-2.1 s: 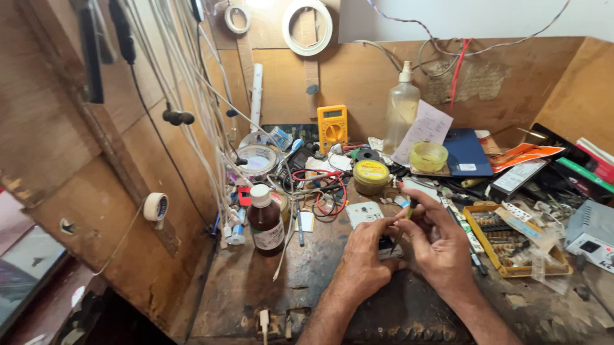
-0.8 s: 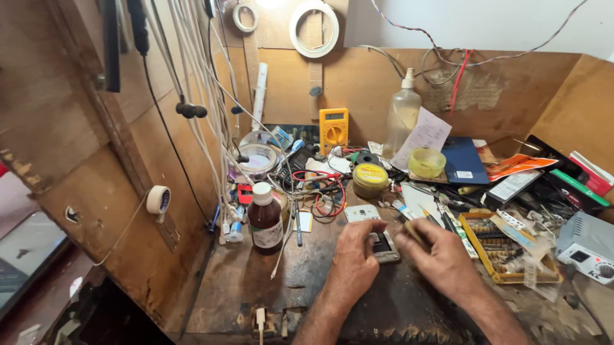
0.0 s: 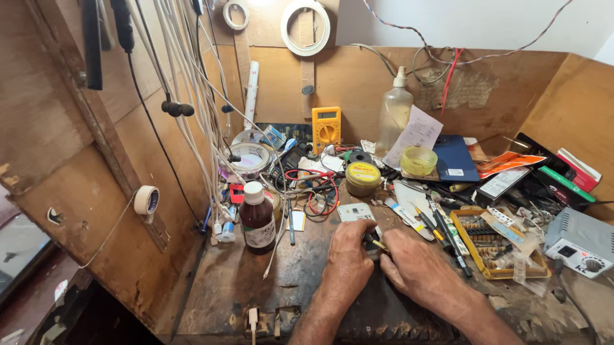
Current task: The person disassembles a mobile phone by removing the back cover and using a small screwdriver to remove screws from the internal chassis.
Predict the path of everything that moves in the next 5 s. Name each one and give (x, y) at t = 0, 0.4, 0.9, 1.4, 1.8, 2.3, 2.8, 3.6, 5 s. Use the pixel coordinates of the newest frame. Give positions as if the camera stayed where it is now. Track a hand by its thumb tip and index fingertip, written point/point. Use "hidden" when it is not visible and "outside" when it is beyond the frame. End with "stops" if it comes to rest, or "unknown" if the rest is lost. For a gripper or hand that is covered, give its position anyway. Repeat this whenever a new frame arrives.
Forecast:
small yellow-green screwdriver with dark cap: (381, 246) (381, 245) (386, 242) (378, 252) (383, 251) (385, 255) (386, 258) (400, 246) (407, 246)
right hand: (382, 258)/(391, 248) (382, 259)/(390, 247) (385, 254)/(395, 246) (384, 262)/(391, 250) (384, 258)/(392, 247) (384, 261)/(391, 250) (383, 264)/(393, 253) (405, 247)/(417, 241) (411, 251)/(415, 243)

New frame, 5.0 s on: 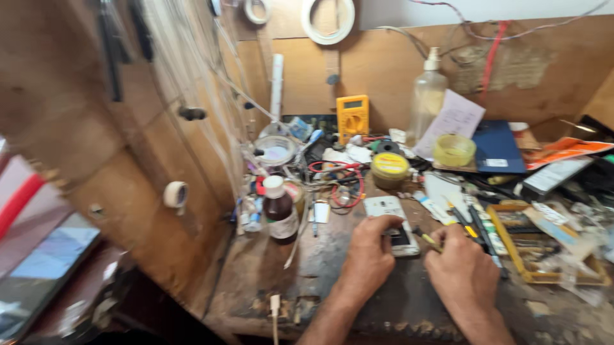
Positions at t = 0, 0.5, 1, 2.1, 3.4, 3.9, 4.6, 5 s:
left hand: (386, 234)/(398, 222) (386, 239)/(400, 223) (383, 238)/(397, 223) (386, 239)/(401, 224) (387, 235)/(400, 223) (387, 238)/(398, 225) (382, 235)/(396, 221) (369, 227)/(385, 215)

